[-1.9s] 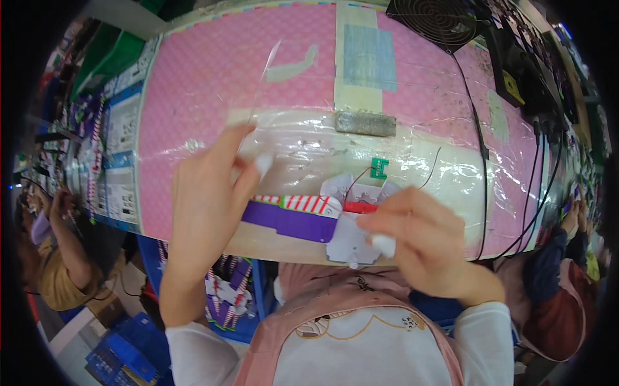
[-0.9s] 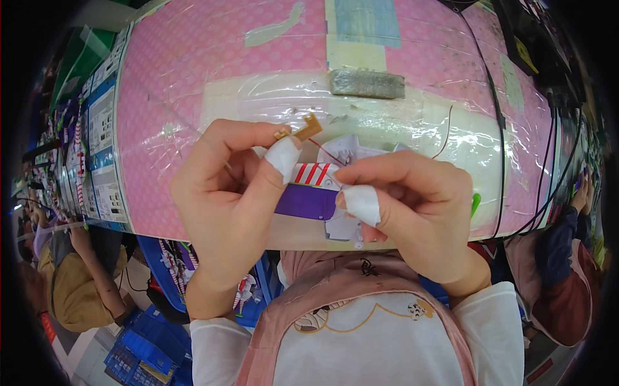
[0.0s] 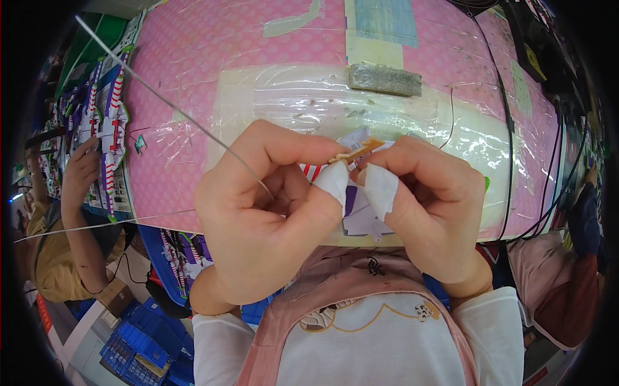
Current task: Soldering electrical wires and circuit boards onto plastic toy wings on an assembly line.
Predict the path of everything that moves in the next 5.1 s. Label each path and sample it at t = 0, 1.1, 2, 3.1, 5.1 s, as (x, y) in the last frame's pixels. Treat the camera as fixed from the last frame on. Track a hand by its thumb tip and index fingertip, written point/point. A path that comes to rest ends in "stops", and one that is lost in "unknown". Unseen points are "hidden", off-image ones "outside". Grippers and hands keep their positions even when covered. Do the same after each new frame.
small green circuit board: (358, 151) (364, 157) (386, 154) (376, 142) (399, 146)
silver solder wire: (198, 125) (201, 121) (213, 190) (227, 47) (180, 185)
left hand: (324, 177)/(316, 153) (337, 183)/(323, 164) (357, 190)/(361, 177) (358, 156)/(355, 137) (372, 176)/(387, 154)
right hand: (370, 181)/(364, 177) (371, 183)/(368, 176) (387, 174)/(382, 159) (457, 150)/(457, 141) (412, 151)/(399, 144)

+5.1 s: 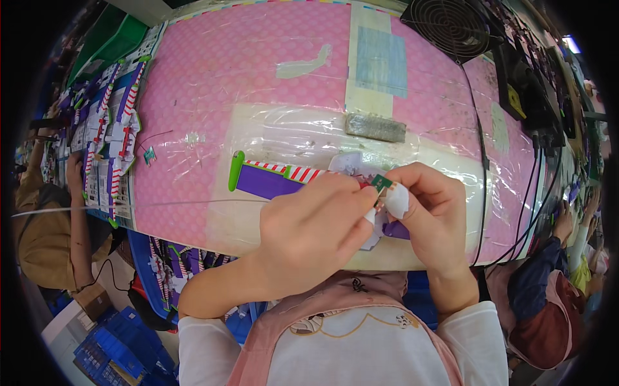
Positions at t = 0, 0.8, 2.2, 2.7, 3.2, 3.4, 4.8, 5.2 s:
small green circuit board: (381, 186) (377, 129) (377, 129) (377, 129) (377, 129) (394, 124) hidden hidden
silver solder wire: (198, 203) (199, 116) (338, 154) (340, 155) (340, 90) (263, 102) hidden hidden
black soldering iron: hidden (544, 111) (443, 164) (445, 166) (557, 140) (553, 109) hidden hidden
left hand: (358, 208)/(371, 192) (308, 131)/(313, 117) (307, 176)/(303, 170) (308, 179)/(304, 172) (316, 135)/(314, 120) (373, 140)/(383, 118) (187, 209)/(191, 172) unknown
right hand: (391, 190)/(381, 183) (547, 95)/(524, 86) (473, 159)/(454, 164) (475, 160)/(456, 166) (575, 147)/(566, 146) (551, 89)/(545, 91) (268, 64)/(260, 61) (348, 122)/(341, 110)

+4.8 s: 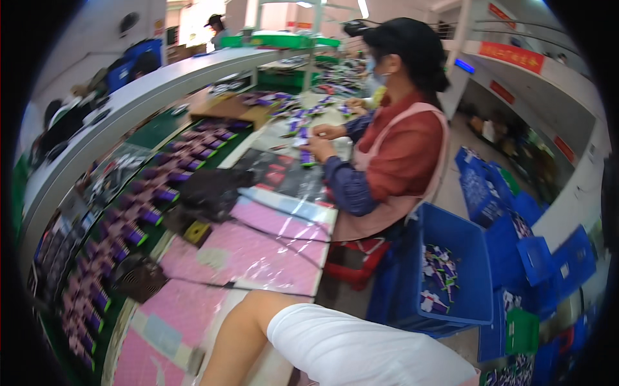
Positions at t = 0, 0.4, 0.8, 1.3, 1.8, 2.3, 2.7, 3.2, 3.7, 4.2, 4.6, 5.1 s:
purple and white toy wings: hidden hidden hidden (238, 382) outside stops
small green circuit board: hidden hidden hidden (201, 368) outside outside outside outside outside outside outside outside
right hand: (158, 380)/(155, 382) (194, 368)/(189, 367) outside outside outside/(215, 382) outside outside outside outside outside outside (226, 385)/(225, 385)

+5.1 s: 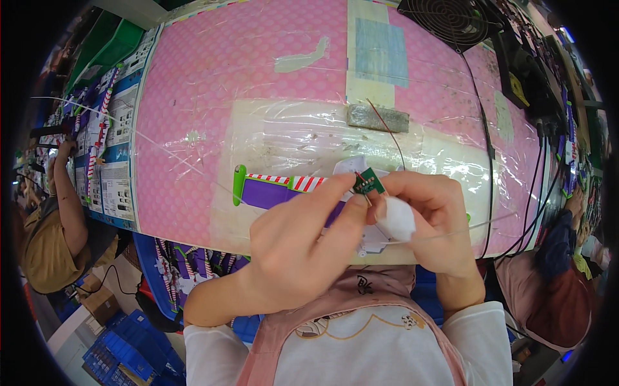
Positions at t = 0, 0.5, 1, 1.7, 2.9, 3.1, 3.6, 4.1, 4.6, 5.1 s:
silver solder wire: (198, 172) (196, 147) (302, 116) (341, 125) (342, 124) (340, 127) (337, 129) (342, 127) (355, 129) (215, 180)
small green circuit board: (368, 182) (357, 178) (355, 169) (372, 175) (372, 179) (371, 178) (371, 179) (371, 181) (372, 181) (384, 181)
left hand: (345, 211)/(356, 194) (333, 185)/(338, 172) (339, 179)/(336, 165) (354, 195)/(342, 175) (361, 202)/(350, 186) (363, 202)/(351, 186) (370, 201)/(355, 187) (361, 200)/(353, 182) (358, 202)/(349, 182) (358, 206)/(366, 190)
right hand: (378, 198)/(369, 191) (401, 157)/(403, 160) (401, 199)/(402, 183) (387, 189)/(380, 185) (393, 189)/(385, 187) (393, 189)/(389, 184) (394, 189)/(392, 183) (391, 190)/(387, 188) (391, 190)/(386, 192) (398, 184)/(386, 183)

